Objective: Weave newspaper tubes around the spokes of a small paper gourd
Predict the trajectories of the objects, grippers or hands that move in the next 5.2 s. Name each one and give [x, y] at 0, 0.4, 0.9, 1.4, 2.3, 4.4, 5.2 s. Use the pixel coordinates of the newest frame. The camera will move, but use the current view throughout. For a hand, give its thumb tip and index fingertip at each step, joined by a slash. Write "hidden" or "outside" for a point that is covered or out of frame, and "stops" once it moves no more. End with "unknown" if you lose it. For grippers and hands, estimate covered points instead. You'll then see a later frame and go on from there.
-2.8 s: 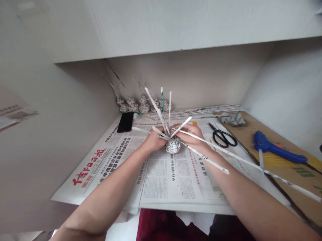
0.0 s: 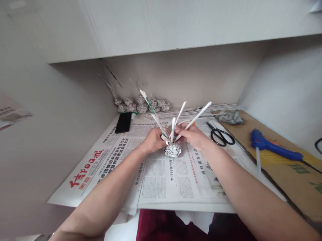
left hand: [175, 142]/[173, 140] [174, 142]/[172, 141] [173, 142]/[172, 140] [174, 146]/[173, 142] [173, 143]/[172, 139] [171, 142]/[170, 138] [167, 137]/[167, 134]
right hand: [174, 128]/[176, 131] [185, 114]/[181, 121] [173, 133]/[174, 132] [171, 135]/[176, 136] [170, 132]/[174, 136] [171, 133]/[174, 138] [170, 138]/[169, 136]

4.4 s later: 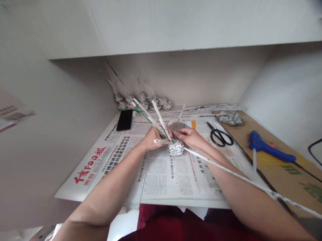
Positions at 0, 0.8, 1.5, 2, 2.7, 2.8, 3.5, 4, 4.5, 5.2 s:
woven newspaper gourd with long tube spokes: [176, 147] [173, 144] [170, 143] [166, 141] [166, 144] [166, 144] [169, 145] [170, 146] stops
left hand: [173, 142]/[172, 138] [168, 137]/[169, 133] [165, 133]/[168, 130] [163, 131]/[164, 129] [167, 134]/[168, 130] [167, 134]/[168, 130] [166, 135]/[169, 130] [169, 137]/[172, 132] stops
right hand: [173, 133]/[175, 138] [171, 138]/[171, 136] [173, 131]/[173, 129] [170, 131]/[170, 134] [170, 142]/[168, 134] [171, 140]/[168, 133] [169, 137]/[173, 136] [175, 126]/[173, 131] [176, 135]/[181, 142] [177, 136]/[178, 138]

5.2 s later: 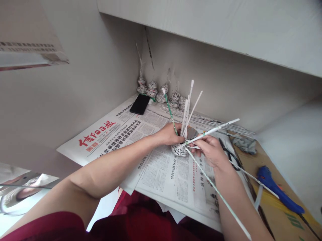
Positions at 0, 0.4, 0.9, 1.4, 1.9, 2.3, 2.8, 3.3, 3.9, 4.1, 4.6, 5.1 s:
right hand: [192, 141]/[192, 143] [188, 143]/[191, 145] [188, 141]/[187, 140] [187, 141]/[186, 138] [188, 142]/[185, 141] [188, 146]/[184, 141] [189, 143]/[184, 145] [187, 148]/[184, 151] [185, 142]/[184, 143] [187, 143]/[183, 142] [191, 150]/[182, 145] [176, 155]/[179, 147]

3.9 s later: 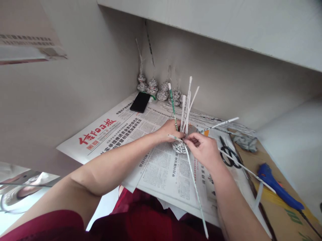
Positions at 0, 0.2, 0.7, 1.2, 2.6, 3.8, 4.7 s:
woven newspaper gourd with long tube spokes: [180, 146] [181, 145] [180, 146] [182, 146] [183, 148] [184, 150] [186, 152]
left hand: [184, 135]/[186, 133] [184, 135]/[185, 134] [183, 135]/[186, 134] [183, 136]/[186, 135] [187, 141]/[189, 137] [186, 141]/[188, 140] [189, 146]/[191, 147]
right hand: [186, 140]/[186, 141] [188, 141]/[185, 140] [192, 148]/[183, 144] [178, 153]/[181, 145] [191, 142]/[191, 142] stops

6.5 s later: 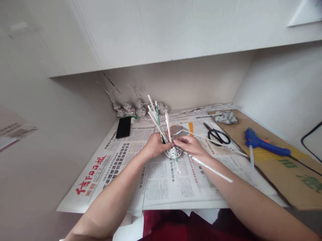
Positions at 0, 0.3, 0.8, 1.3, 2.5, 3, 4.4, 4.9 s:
right hand: [173, 141]/[173, 142] [176, 140]/[175, 140] [181, 145]/[170, 138] [174, 142]/[175, 142] [179, 138]/[177, 137] stops

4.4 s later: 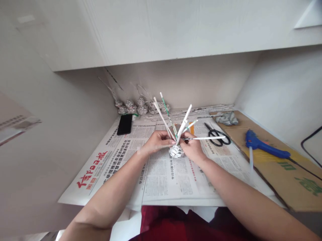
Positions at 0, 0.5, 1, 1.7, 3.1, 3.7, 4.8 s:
woven newspaper gourd with long tube spokes: [176, 151] [176, 150] [177, 150] [177, 149] [178, 150] [179, 155] [176, 141]
left hand: [177, 143]/[176, 141] [176, 145]/[177, 140] [176, 143]/[177, 140] [178, 144]/[177, 141] [181, 150]/[179, 145] [180, 149]/[179, 146] [175, 139]/[174, 138]

